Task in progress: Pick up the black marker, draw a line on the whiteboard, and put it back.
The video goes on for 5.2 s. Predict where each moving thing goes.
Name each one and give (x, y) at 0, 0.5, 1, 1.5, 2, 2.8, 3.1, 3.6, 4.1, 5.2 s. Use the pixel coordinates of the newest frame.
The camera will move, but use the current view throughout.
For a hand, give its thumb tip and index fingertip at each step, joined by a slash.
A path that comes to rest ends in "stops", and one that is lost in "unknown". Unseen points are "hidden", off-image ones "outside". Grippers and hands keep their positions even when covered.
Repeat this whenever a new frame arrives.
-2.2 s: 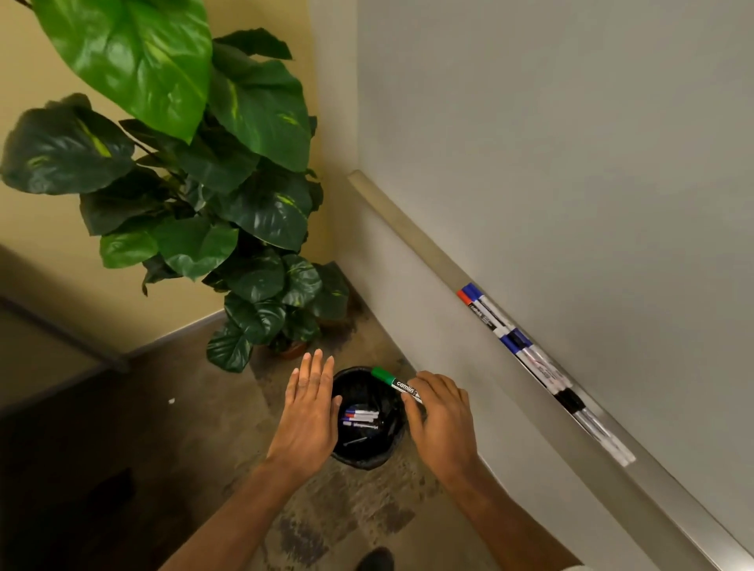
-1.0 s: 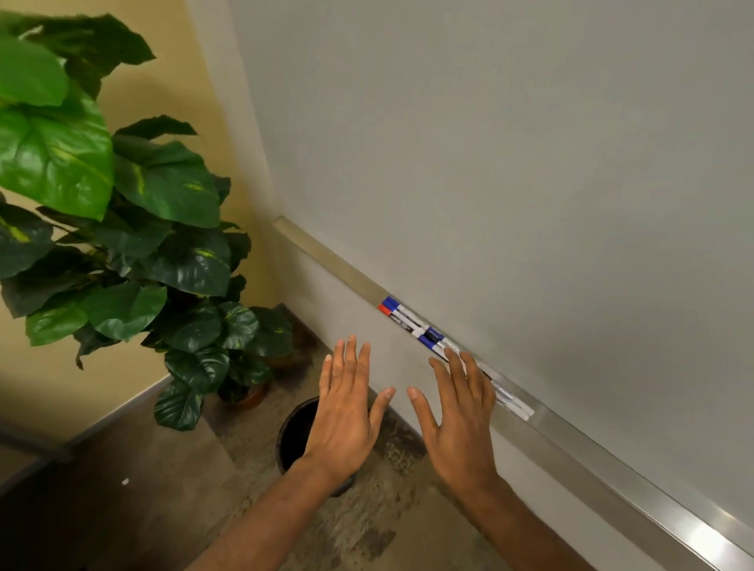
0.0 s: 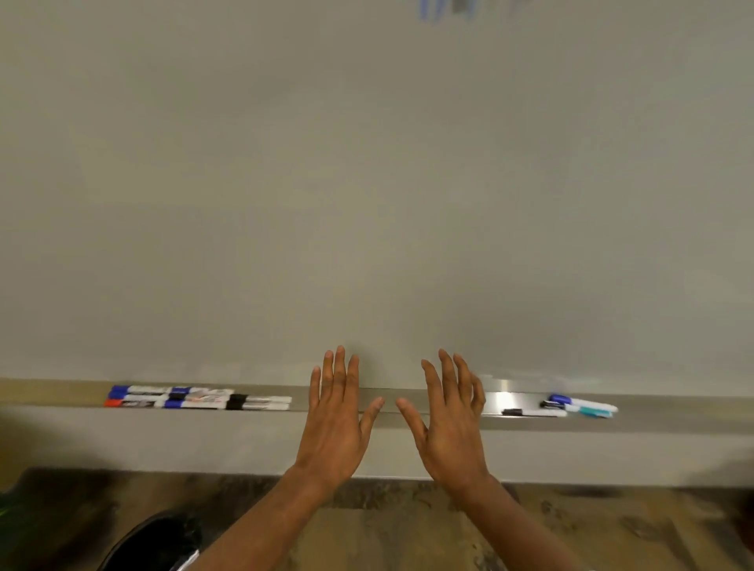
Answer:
white marker with black cap: (535, 412) (535, 412) (535, 412) (535, 414) (516, 400) (491, 301) (470, 271) (450, 225) outside (593, 11)
left hand: (379, 398)/(352, 355) (470, 415)/(448, 374) (493, 410)/(472, 371) (494, 407)/(474, 368) (493, 394)/(481, 363) (476, 260)/(489, 266) (449, 219)/(467, 228) (355, 82)/(371, 77) outside outside
right hand: (403, 400)/(426, 363) (515, 416)/(535, 391) (520, 424)/(528, 403) (528, 434)/(518, 407) (506, 407)/(503, 392) (492, 272)/(468, 289) (463, 226)/(439, 260) (447, 179)/(414, 201) outside outside

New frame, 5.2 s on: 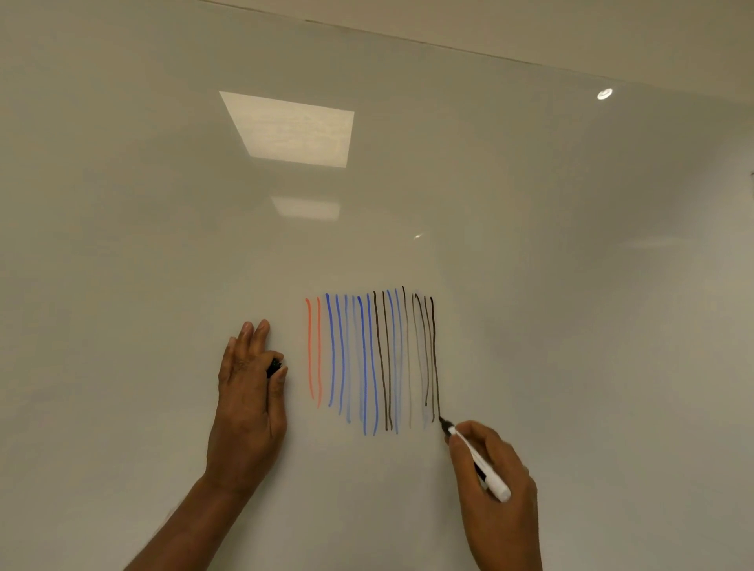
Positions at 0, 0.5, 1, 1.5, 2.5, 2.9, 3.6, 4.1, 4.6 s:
white marker with black cap: (476, 460) (465, 334) (486, 475) (399, 528) outside outside outside outside outside
left hand: (279, 370)/(283, 363) (280, 369)/(284, 363) (279, 370)/(283, 361) (230, 435)/(251, 427) outside outside outside outside outside
right hand: (460, 445)/(462, 424) (449, 328)/(453, 309) (467, 458)/(467, 440) (389, 534)/(375, 509) outside outside outside outside outside

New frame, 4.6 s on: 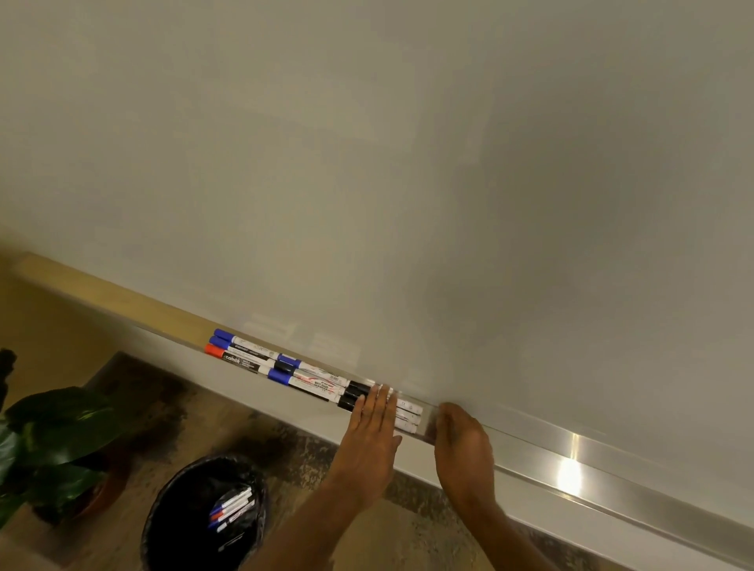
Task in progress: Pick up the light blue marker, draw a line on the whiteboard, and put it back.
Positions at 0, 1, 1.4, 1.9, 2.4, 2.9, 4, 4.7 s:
left hand: (405, 448)/(390, 389) (606, 521)/(559, 448) outside/(696, 503) outside outside outside outside outside
right hand: (446, 417)/(434, 425) (640, 528)/(657, 487) outside outside outside outside outside unknown

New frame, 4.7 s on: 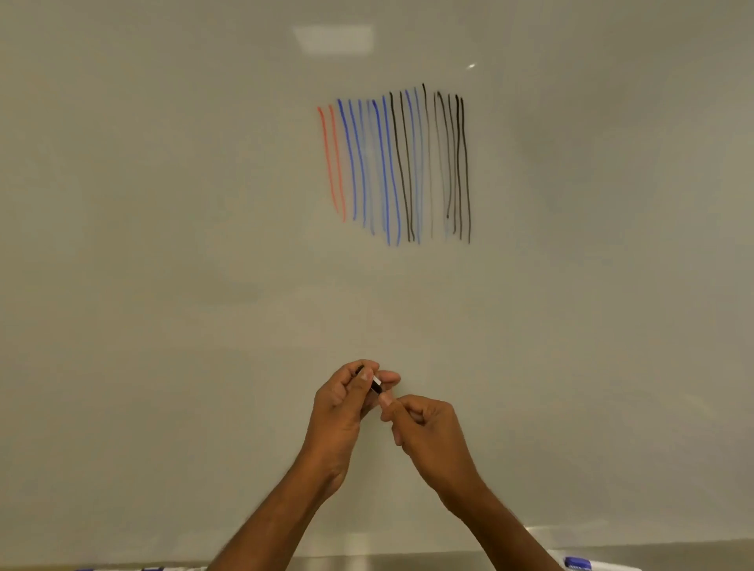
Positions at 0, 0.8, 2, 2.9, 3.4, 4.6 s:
light blue and white marker: (397, 410) (488, 228) (511, 225) (490, 270) (310, 306) (176, 412)
left hand: (366, 370)/(380, 371) (286, 205)/(281, 176) (296, 192)/(289, 160) (277, 200)/(276, 176) (253, 277)/(271, 255) (146, 377)/(174, 353)
right hand: (388, 394)/(381, 425) (490, 184)/(454, 194) (489, 213)/(502, 206) (461, 265)/(471, 264) (320, 292)/(309, 288) (195, 396)/(183, 392)

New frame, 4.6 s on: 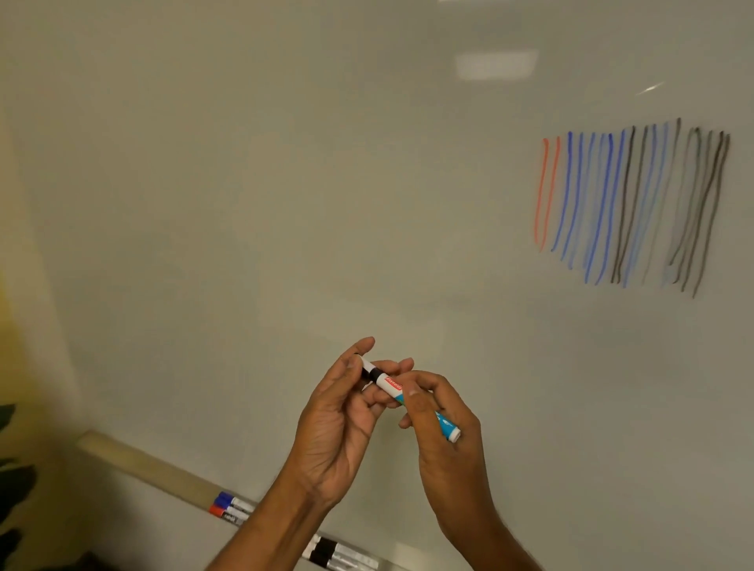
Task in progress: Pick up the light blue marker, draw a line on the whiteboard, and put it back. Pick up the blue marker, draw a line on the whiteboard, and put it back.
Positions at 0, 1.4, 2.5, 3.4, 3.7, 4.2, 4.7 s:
light blue and white marker: (411, 401) outside outside hidden hidden hidden hidden
left hand: (358, 360)/(376, 344) outside outside outside/(355, 517) outside/(451, 541) outside outside
right hand: (413, 390)/(399, 383) outside outside outside/(407, 527) outside/(529, 569) outside outside

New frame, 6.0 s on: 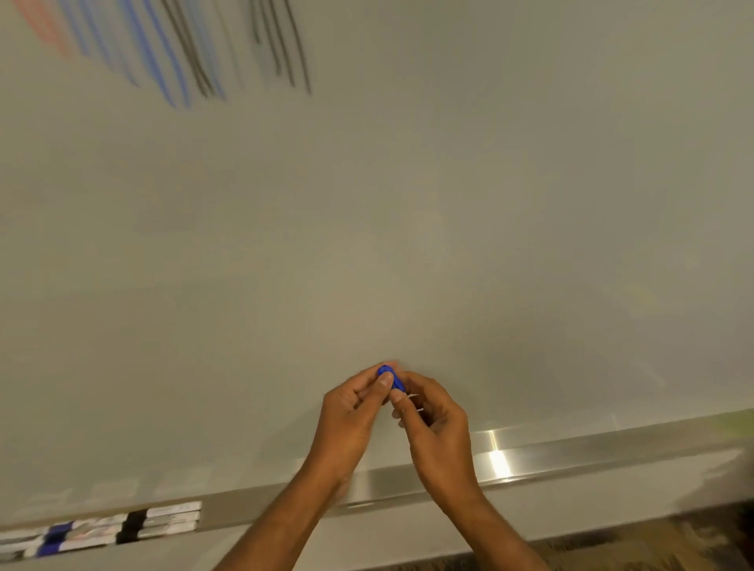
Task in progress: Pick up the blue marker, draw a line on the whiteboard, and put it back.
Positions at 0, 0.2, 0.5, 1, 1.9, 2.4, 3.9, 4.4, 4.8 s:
white marker with blue cap: (404, 393) (364, 382) (318, 357) (256, 336) outside outside (381, 152) (211, 204) (100, 272)
left hand: (388, 380)/(394, 364) (336, 345)/(357, 341) (251, 294)/(287, 298) (119, 237)/(170, 236) outside outside outside outside outside
right hand: (396, 392)/(393, 372) (348, 359)/(336, 347) (261, 304)/(241, 352) (141, 276)/(158, 345) outside outside (286, 85)/(320, 77) outside/(40, 148) outside

